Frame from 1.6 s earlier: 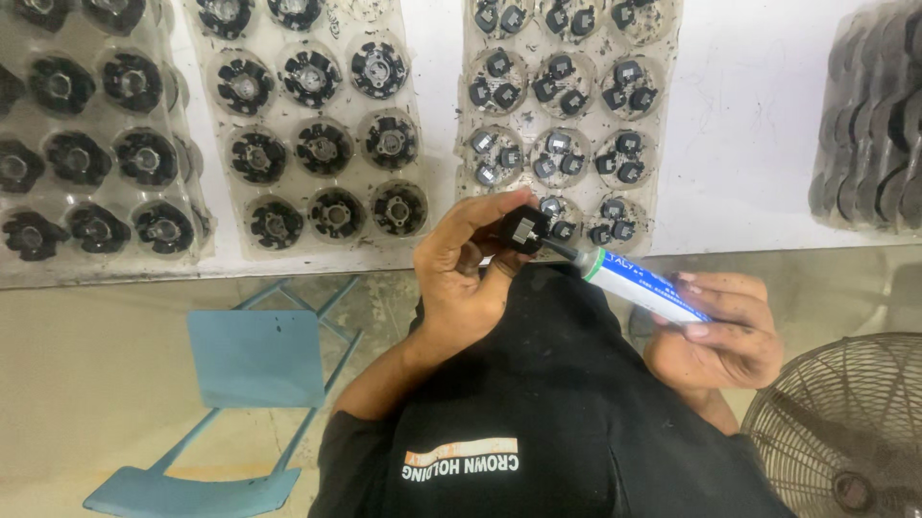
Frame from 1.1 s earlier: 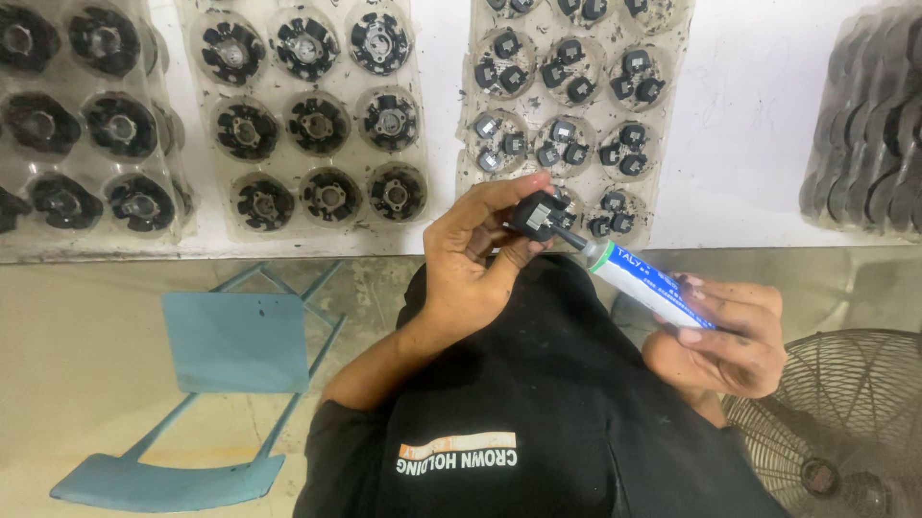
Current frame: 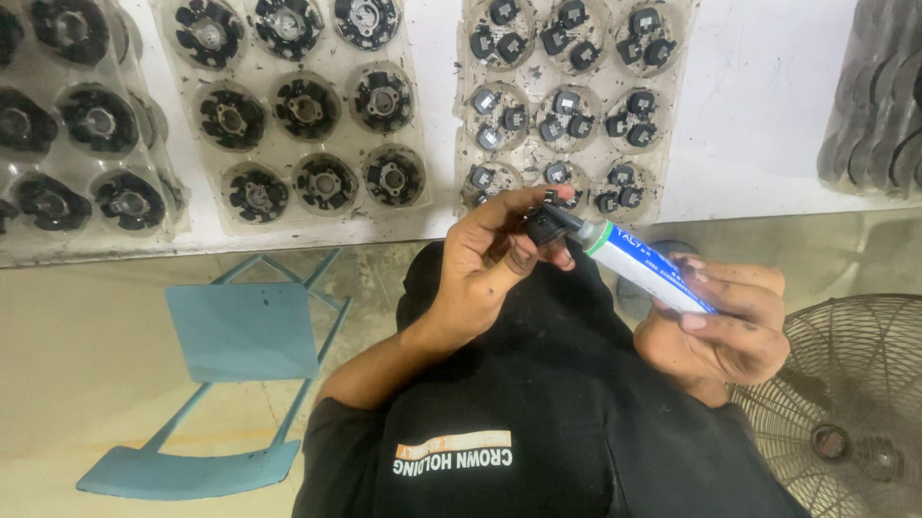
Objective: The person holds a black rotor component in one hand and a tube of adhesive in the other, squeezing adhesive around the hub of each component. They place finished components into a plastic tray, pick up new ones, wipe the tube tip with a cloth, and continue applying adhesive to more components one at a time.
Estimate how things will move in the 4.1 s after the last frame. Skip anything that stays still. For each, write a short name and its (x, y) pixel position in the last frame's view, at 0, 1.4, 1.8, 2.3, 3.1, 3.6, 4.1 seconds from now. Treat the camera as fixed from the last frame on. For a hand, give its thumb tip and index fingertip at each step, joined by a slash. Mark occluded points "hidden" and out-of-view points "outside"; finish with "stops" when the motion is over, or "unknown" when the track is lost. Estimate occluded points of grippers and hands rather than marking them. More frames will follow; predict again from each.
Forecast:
blue and white adhesive tube: (640, 268) (777, 221) (809, 187) (780, 174) (718, 171) (681, 259) (639, 289)
small black rotor component: (546, 223) outside outside stops
small black rotor component: hidden hidden hidden hidden (539, 34) (565, 201) (537, 229)
left hand: (527, 244)/(553, 195) outside outside unknown
right hand: (624, 286)/(671, 305) (803, 245)/(834, 248) (836, 206)/(865, 207) (802, 193)/(831, 186) (734, 191)/(772, 182) (698, 261)/(745, 294) (638, 323)/(681, 331)

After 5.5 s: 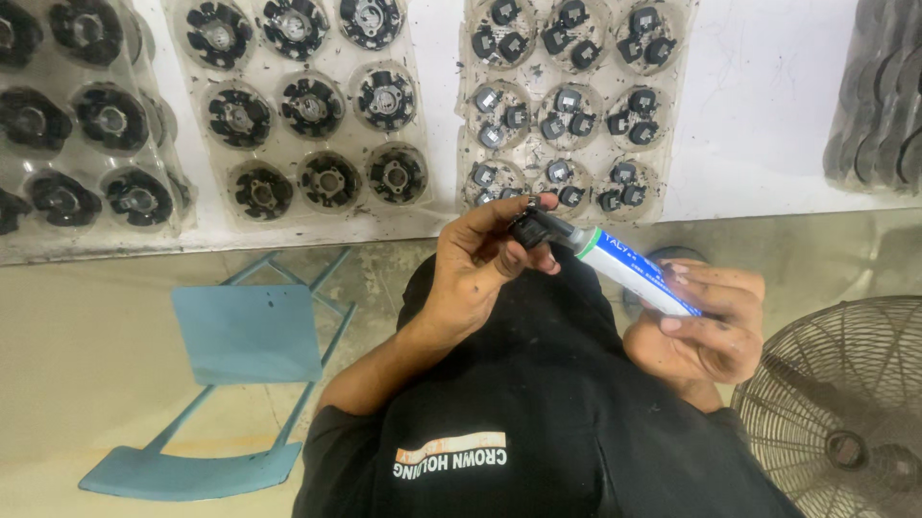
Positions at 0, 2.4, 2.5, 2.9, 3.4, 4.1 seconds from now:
blue and white adhesive tube: (631, 272) (723, 148) (733, 149) (683, 160) (608, 237) (636, 304)
small black rotor component: hidden hidden hidden (520, 39) (511, 160) (540, 223)
right hand: (634, 288)/(671, 315) (748, 163)/(777, 160) (757, 164)/(781, 164) (709, 172)/(725, 172) (627, 250)/(664, 254) (650, 312)/(689, 336)

